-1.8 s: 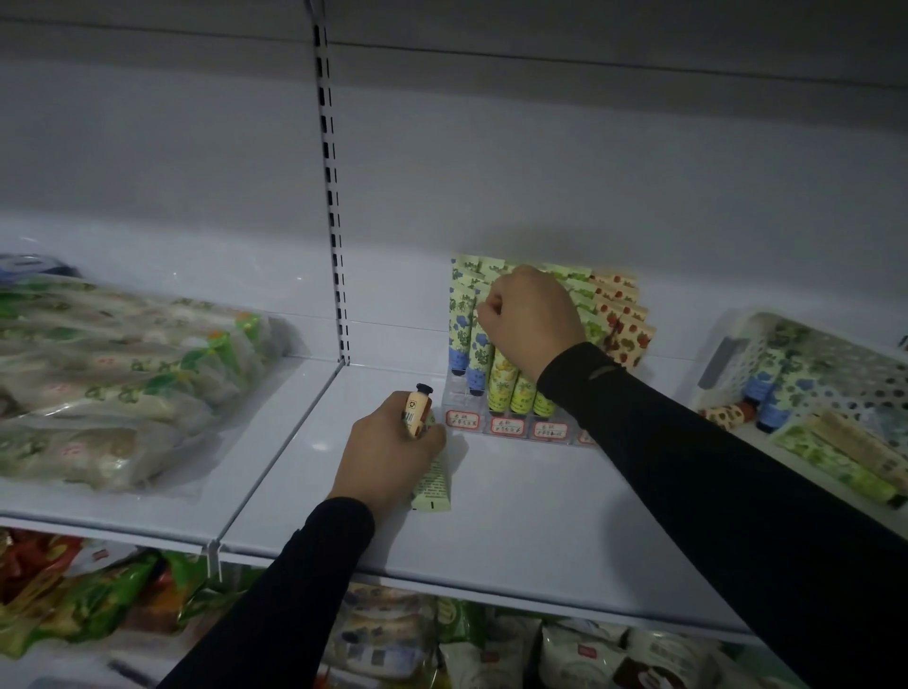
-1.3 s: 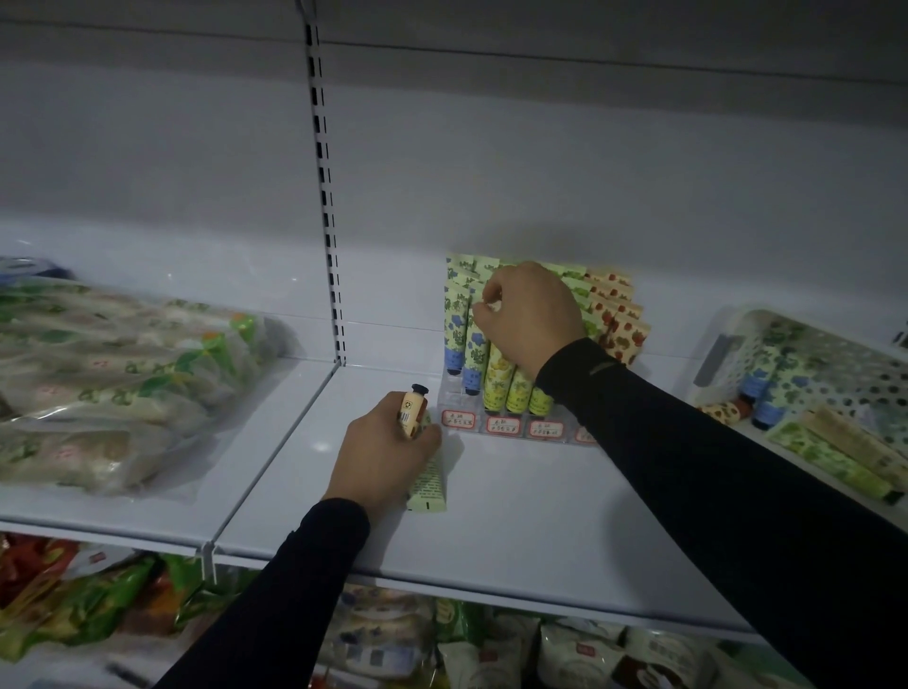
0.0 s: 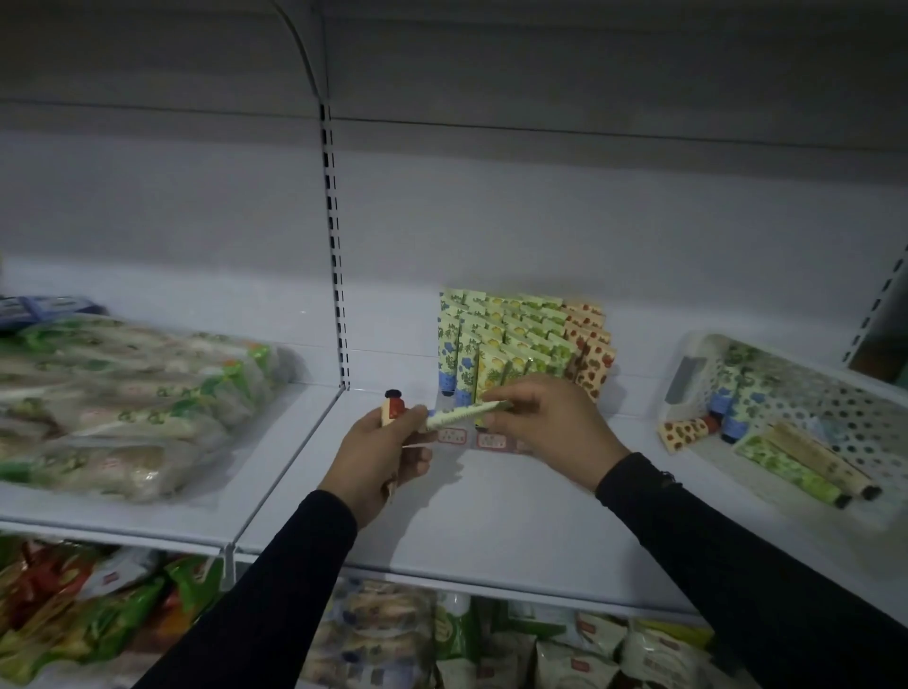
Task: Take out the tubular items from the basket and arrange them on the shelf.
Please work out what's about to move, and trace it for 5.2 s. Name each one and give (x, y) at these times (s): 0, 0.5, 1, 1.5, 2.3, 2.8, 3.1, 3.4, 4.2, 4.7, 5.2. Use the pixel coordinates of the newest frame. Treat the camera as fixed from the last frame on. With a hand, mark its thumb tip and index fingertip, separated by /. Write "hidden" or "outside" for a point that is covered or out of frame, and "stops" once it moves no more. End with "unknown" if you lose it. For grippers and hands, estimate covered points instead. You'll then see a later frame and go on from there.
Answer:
green floral tube with blue end: (463, 413) (471, 412) (447, 356) (444, 372) (445, 371) (445, 373) (446, 375) (445, 373) (454, 365) stops
cream spotted tube with red end: (392, 422) (395, 419) (369, 425) (372, 425) (375, 425) (373, 425) (374, 426) (373, 426) (483, 452) (538, 437) (570, 444)
left hand: (424, 409)/(429, 418) (437, 425)/(429, 416) (389, 423)/(396, 426) (394, 426)/(400, 430) (394, 426)/(401, 431) (394, 426)/(401, 430) (395, 426)/(402, 430) (395, 426)/(402, 431) (483, 413)/(469, 416) (521, 434)/(517, 417) (541, 482)/(546, 469)
right hand: (482, 415)/(479, 397) (508, 404)/(508, 411) (455, 313)/(470, 331) (451, 328)/(473, 351) (446, 330)/(470, 348) (446, 329)/(470, 335) (447, 333)/(471, 339) (442, 327)/(472, 346) (514, 418)/(505, 417) (582, 425)/(565, 445) (601, 429)/(586, 434)

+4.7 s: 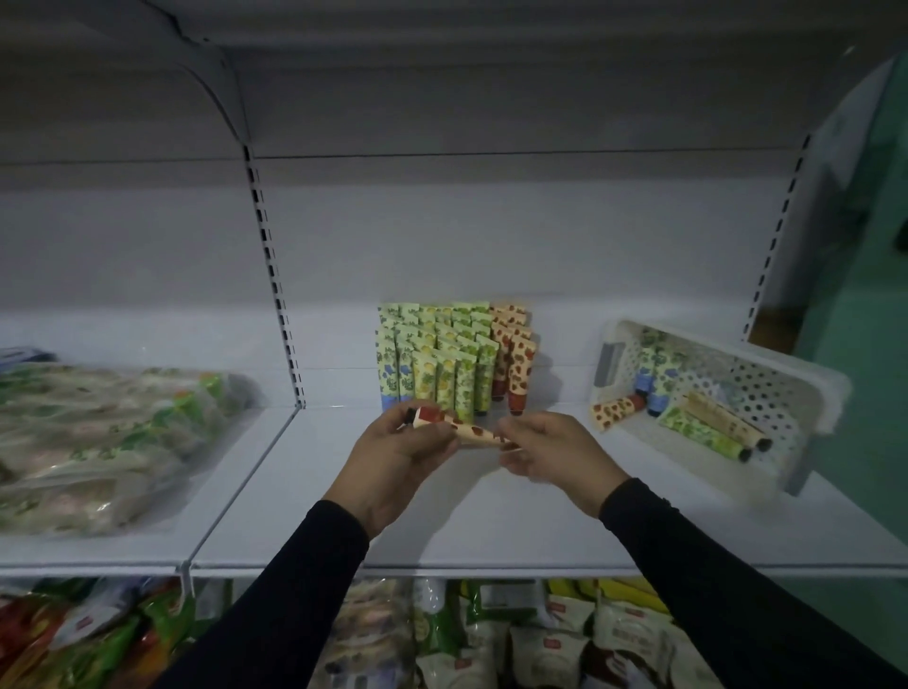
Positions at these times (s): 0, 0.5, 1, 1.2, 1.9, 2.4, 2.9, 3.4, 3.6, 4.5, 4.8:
cream spotted tube with red end: (463, 429) (495, 432) (514, 358) (505, 362) (501, 375) stops
left hand: (447, 428)/(441, 413) (473, 469)/(473, 457) (413, 453)/(396, 446) (408, 467)/(376, 477) (407, 471)/(376, 479) (406, 471)/(374, 479) (406, 471)/(377, 478) (407, 470)/(375, 481) (406, 470)/(375, 481) (612, 457)/(598, 419) (611, 431)/(604, 406)
right hand: (501, 413)/(492, 433) (521, 415)/(511, 422) (528, 327)/(532, 341) (519, 325)/(521, 340) (508, 337)/(510, 352) (510, 338)/(514, 361) (508, 342)/(514, 362) (511, 324)/(519, 350) (544, 316)/(542, 339) (656, 427)/(681, 400) (664, 434)/(686, 430)

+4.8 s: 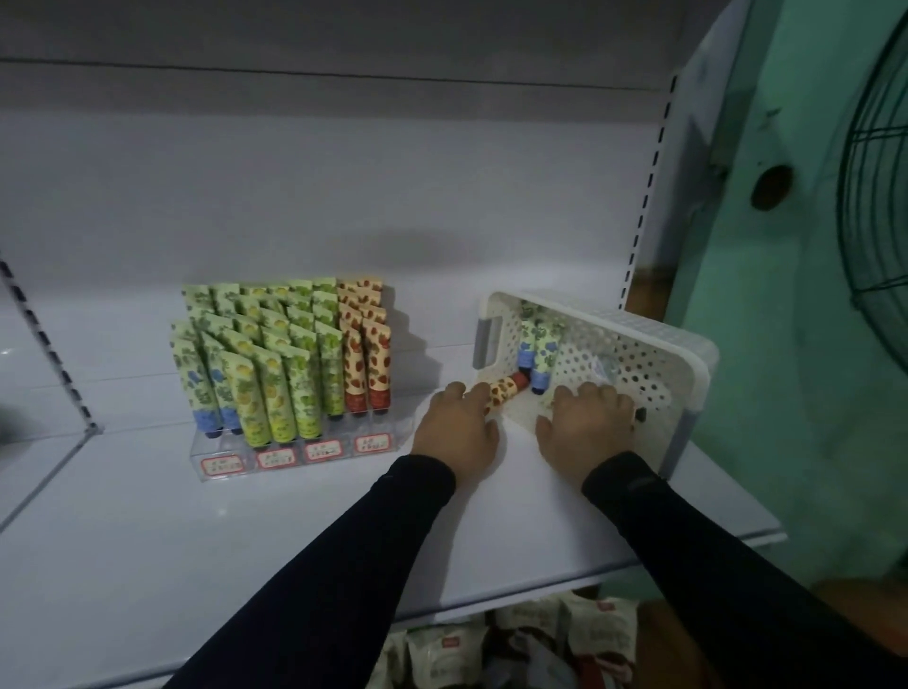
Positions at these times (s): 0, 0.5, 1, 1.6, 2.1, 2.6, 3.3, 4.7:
cream spotted tube with red end: (502, 389) (505, 409) (431, 460) (422, 469) (353, 444) (362, 454) (265, 483) (262, 488)
lime green floral tube: hidden (533, 415) (478, 452) (490, 466) (449, 422) (394, 469) (293, 494) (288, 501)
cream spotted tube with red end: (591, 398) (591, 398) (591, 398) (591, 398) (591, 398) (591, 398) (475, 440) (377, 380)
left hand: (489, 420)/(483, 391) (470, 423)/(488, 424) (428, 473)/(415, 447) (432, 467)/(410, 477) (357, 408)/(361, 410) (397, 435)/(384, 423) (313, 461)/(311, 433) (309, 471)/(309, 433)
right hand: (544, 416)/(567, 408) (525, 416)/(538, 399) (479, 445)/(476, 417) (502, 473)/(491, 441) (466, 430)/(461, 406) (401, 478)/(410, 450) (460, 432)/(487, 438) (383, 340)/(396, 368)

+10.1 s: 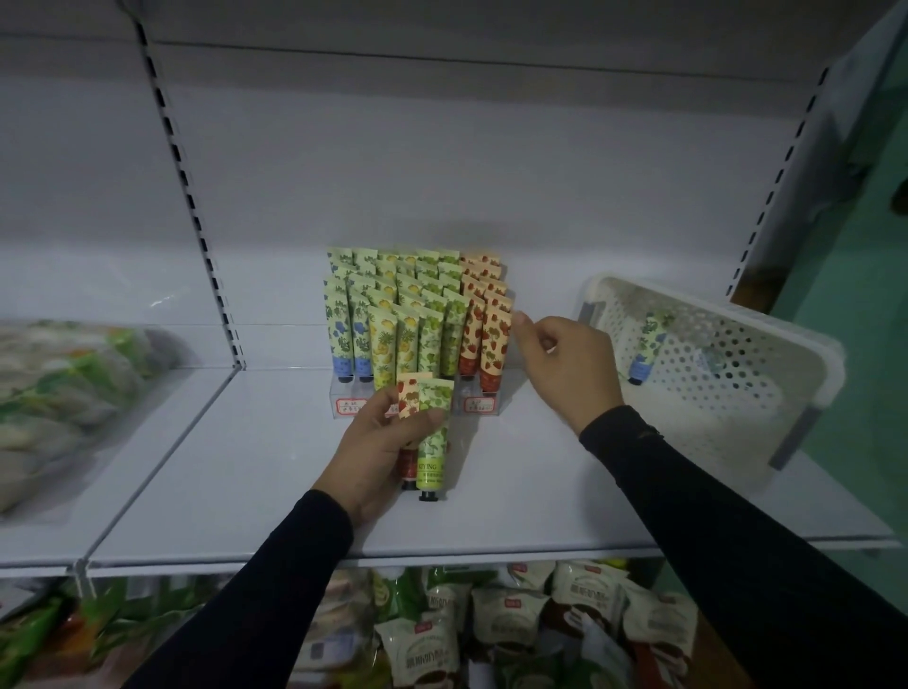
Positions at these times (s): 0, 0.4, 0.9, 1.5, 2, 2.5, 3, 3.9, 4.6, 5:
cream spotted tube with red end: (409, 428) (425, 428) (356, 426) (332, 433) (332, 433) (334, 433) (334, 433) (361, 412) (467, 377) (491, 332)
lime green floral tube: (433, 438) (453, 440) (482, 356) (452, 348) stops
left hand: (442, 418)/(438, 387) (465, 416)/(458, 389) (368, 400)/(377, 402) (344, 404)/(356, 405) (347, 402)/(357, 404) (347, 404)/(356, 406) (347, 404)/(357, 406) (374, 387)/(386, 383) (428, 401)/(428, 412) (375, 425)/(331, 423)
right hand: (519, 312)/(538, 363) (466, 381)/(461, 389) (506, 317)/(503, 321) (470, 310)/(466, 322) (458, 311)/(462, 324) (453, 311)/(462, 327) (453, 311)/(473, 342) (448, 345)/(451, 358) (492, 334)/(487, 336) (507, 285)/(508, 306)

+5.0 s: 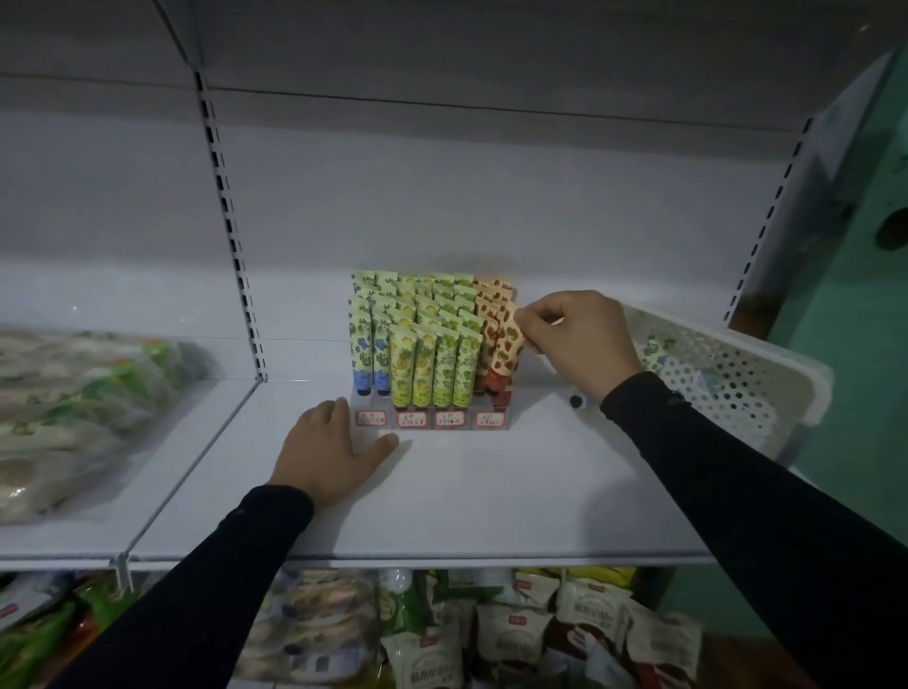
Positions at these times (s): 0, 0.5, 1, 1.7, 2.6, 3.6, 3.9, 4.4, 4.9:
cream spotted tube with red end: (505, 349) (490, 364) stops
green floral tube with blue end: (585, 399) (585, 399) (585, 399) (585, 399) (585, 399) (585, 399) (585, 399) (585, 399) (606, 389)
green floral tube with blue end: (654, 355) (654, 355) (654, 355) (654, 355) (654, 355) (654, 355) (654, 355) (654, 355) (657, 333)
left hand: (394, 435)/(350, 434) (396, 446)/(353, 442) (397, 446)/(354, 438) (394, 446)/(355, 444) (395, 445)/(355, 447) (394, 446)/(354, 447) (395, 445)/(354, 449) (496, 450)/(481, 416) (591, 412)/(587, 383)
right hand: (520, 308)/(520, 326) (496, 323)/(503, 347) (490, 326)/(497, 348) (487, 329)/(506, 353) (495, 328)/(500, 343) (492, 321)/(506, 346) (542, 286)/(543, 319) (616, 392)/(626, 381) (629, 360)/(644, 312)

